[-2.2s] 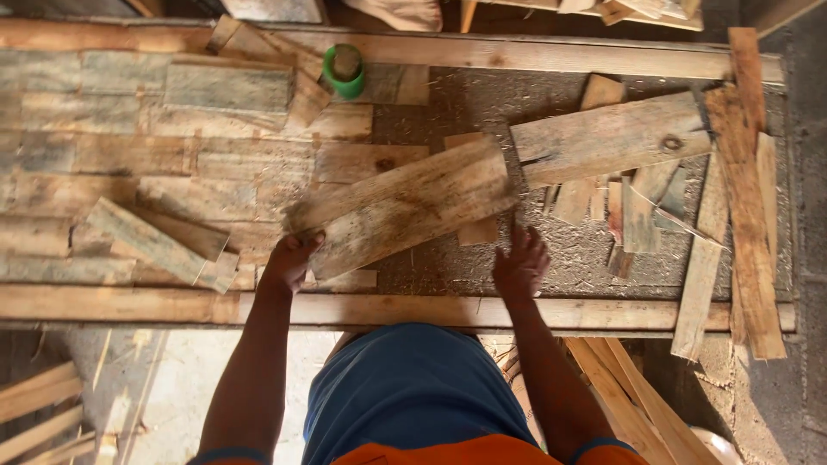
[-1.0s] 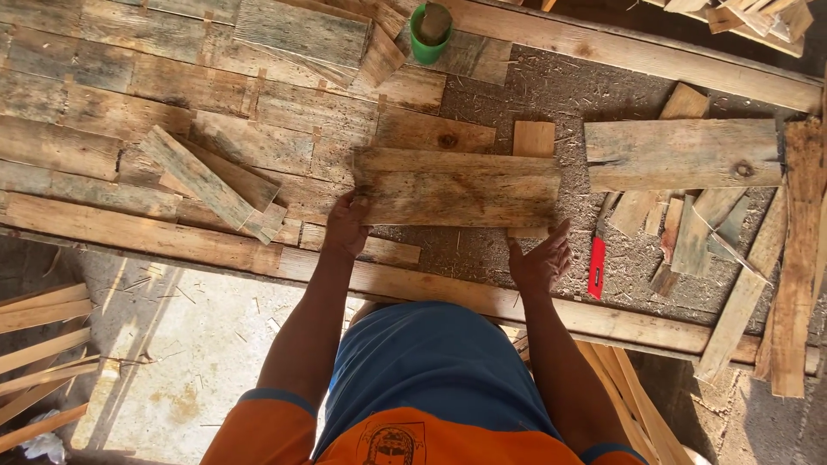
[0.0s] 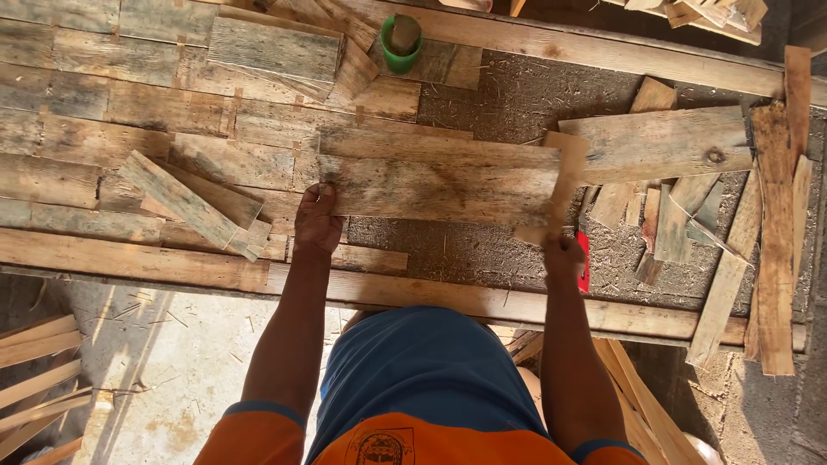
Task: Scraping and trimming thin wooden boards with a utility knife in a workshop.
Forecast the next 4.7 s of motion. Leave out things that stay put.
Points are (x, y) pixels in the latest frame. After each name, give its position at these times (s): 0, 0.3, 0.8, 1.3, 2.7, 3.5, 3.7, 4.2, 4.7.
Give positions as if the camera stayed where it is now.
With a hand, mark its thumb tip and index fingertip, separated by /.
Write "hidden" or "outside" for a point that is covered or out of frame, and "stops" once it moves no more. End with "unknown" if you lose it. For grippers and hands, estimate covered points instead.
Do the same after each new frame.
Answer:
wide dark-stained thin wooden board: (438, 176) (437, 177) (296, 86) (372, 152) (409, 188) stops
small light rectangular wooden template: (558, 187) (573, 195) (572, 194) (572, 194) (572, 194) (562, 191) (507, 197) (487, 198) (486, 194)
red utility knife: (583, 253) (583, 253) (583, 253) (587, 250) (556, 183) (592, 207) (543, 208) (538, 216) (531, 227)
left hand: (329, 186)/(326, 184) (321, 169)/(317, 166) (194, 31)/(181, 34) (456, 171)/(491, 150) (488, 230)/(504, 180) (467, 235)/(483, 170) (474, 230)/(479, 164) (476, 207)/(480, 168) (473, 211)/(481, 164)
right hand: (551, 234)/(550, 236) (588, 245)/(616, 248) (583, 250)/(620, 244) (569, 257)/(587, 248) (533, 220)/(538, 182) (526, 237)/(573, 217) (483, 246)/(526, 219) (474, 250)/(518, 226) (479, 254)/(505, 233)

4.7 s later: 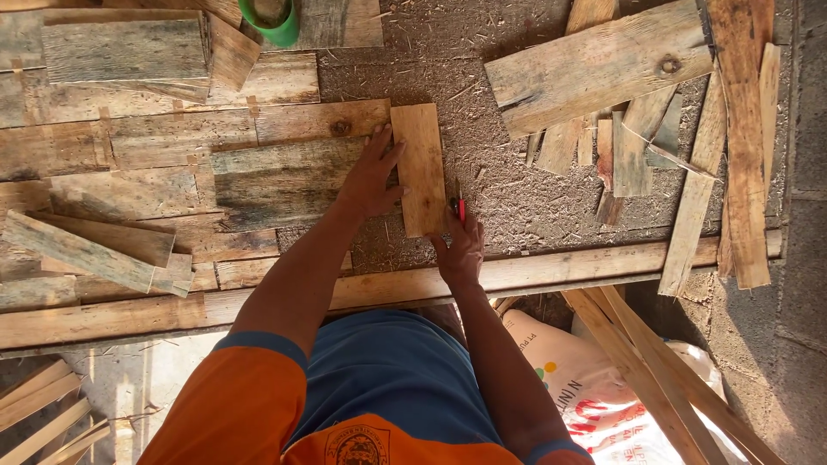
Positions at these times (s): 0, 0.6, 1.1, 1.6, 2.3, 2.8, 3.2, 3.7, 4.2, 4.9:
red utility knife: (460, 211) (460, 210) (460, 209) (465, 175) (441, 148) (442, 182) (443, 222) (449, 170) (438, 143) (449, 196)
left hand: (407, 192)/(405, 138) (413, 199)/(406, 137) (420, 207)/(423, 143) (421, 216)/(424, 143) (419, 207)/(429, 139) stops
right hand: (424, 237)/(448, 207) (423, 236)/(449, 208) (422, 234)/(449, 208) (462, 206)/(458, 175) (441, 174)/(448, 139) (449, 216)/(451, 179) (447, 253)/(452, 216) (457, 185)/(452, 165) (449, 167)/(448, 133) (456, 212)/(446, 193)

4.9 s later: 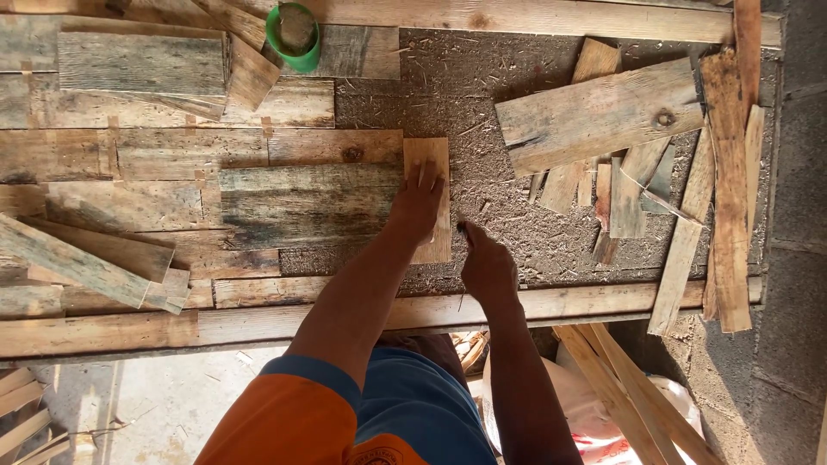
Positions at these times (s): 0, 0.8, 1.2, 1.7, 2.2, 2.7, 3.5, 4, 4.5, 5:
red utility knife: (463, 229) (456, 193) (470, 223) (453, 233) (452, 250) (454, 264) (454, 257) (464, 171) (454, 165) (456, 265)
left hand: (425, 233)/(440, 172) (423, 226)/(443, 168) (425, 230)/(442, 171) (440, 224)/(442, 164) (437, 199)/(440, 167) (440, 221)/(439, 161) (442, 195)/(443, 162) (442, 226)/(443, 158) (435, 215)/(442, 156) (435, 221)/(440, 163)
right hand: (469, 244)/(459, 225) (465, 220)/(457, 187) (478, 242)/(473, 216) (458, 252)/(457, 227) (458, 276)/(455, 243) (466, 288)/(457, 258) (465, 289)/(461, 252) (473, 197)/(471, 165) (462, 200)/(463, 160) (467, 297)/(463, 260)

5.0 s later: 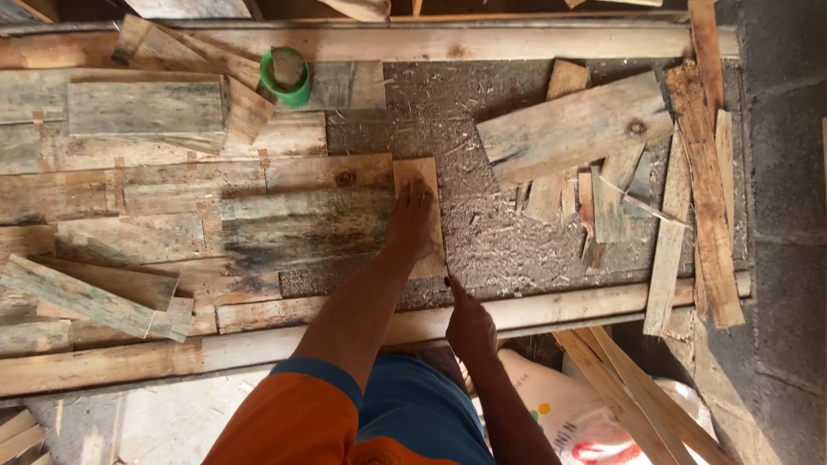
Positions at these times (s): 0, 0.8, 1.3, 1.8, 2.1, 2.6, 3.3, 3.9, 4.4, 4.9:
small light rectangular wooden template: (419, 217) (418, 215) (405, 194) (400, 190) (402, 189) (400, 187) (402, 186) (404, 185) (392, 183) (397, 179)
red utility knife: (450, 282) (517, 234) stops
left hand: (427, 242)/(428, 187) (433, 282)/(422, 224) (406, 250)/(396, 221) (408, 261)/(376, 228) (408, 263)/(377, 228) (404, 261)/(376, 226) (401, 266)/(376, 226) (338, 225)/(341, 203) (324, 226)/(312, 184) (307, 203)/(312, 201)
right hand: (463, 312)/(456, 277) (470, 220)/(453, 171) (464, 248)/(439, 225) (441, 236)/(440, 227) (463, 245)/(458, 244) (449, 278)/(444, 258) (464, 274)/(450, 266) (499, 326)/(504, 330) (369, 249)/(410, 207) (401, 226)/(408, 222)

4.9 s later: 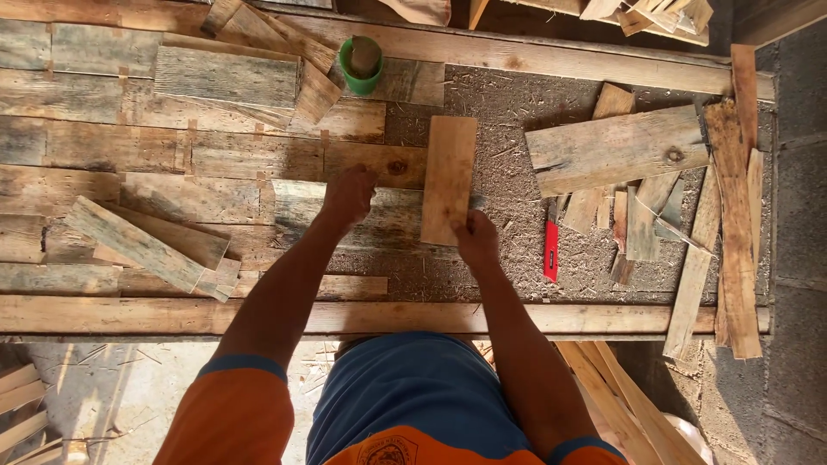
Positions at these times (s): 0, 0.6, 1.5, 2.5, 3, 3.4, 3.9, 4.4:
wide dark-stained thin wooden board: (377, 217) (428, 157) (416, 211) (452, 199) (461, 197) stops
small light rectangular wooden template: (448, 180) (588, 199) (459, 217) (428, 221) (434, 218) (426, 223) stops
left hand: (367, 189)/(371, 188) (391, 180)/(389, 179) (417, 263)/(418, 263) (354, 238)/(342, 226) (369, 239)/(357, 230) (369, 235)/(367, 234) (369, 232)/(366, 230) (369, 230)/(363, 227)
right hand: (451, 222)/(456, 220) (574, 254)/(578, 246) (515, 225)/(509, 217) (535, 238)/(558, 221) (472, 234)/(493, 218) (472, 233)/(484, 220) (477, 231)/(486, 223) (481, 227)/(486, 224)

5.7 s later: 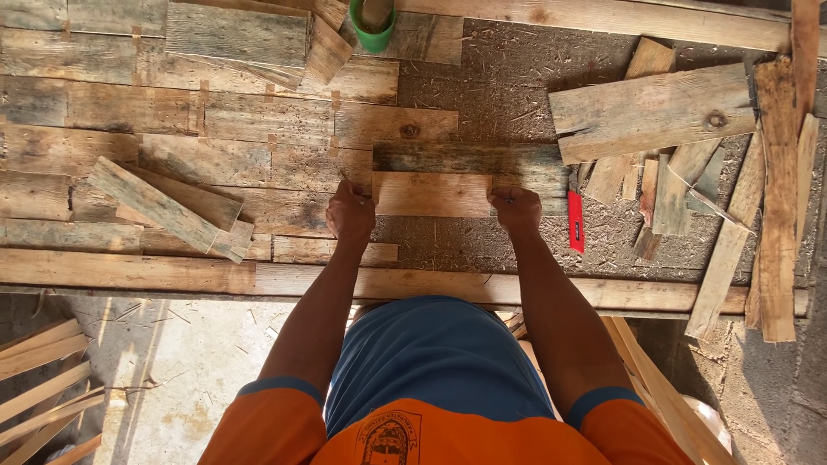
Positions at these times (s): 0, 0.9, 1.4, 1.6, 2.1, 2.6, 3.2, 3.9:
red utility knife: (575, 214) (575, 214) (575, 214) (573, 204) (546, 213) (501, 217) stops
left hand: (372, 201)/(359, 194) (396, 207)/(404, 199) (451, 230)/(470, 196) (448, 228)/(470, 195) (449, 226)/(471, 197) (448, 229)/(471, 195) (448, 229)/(473, 195) (446, 220)/(467, 191)
right hand: (489, 196)/(494, 194) (488, 194)/(494, 191) (505, 192)/(507, 191) (562, 217)/(588, 199) (541, 228)/(545, 223) (498, 247)/(504, 211) stops

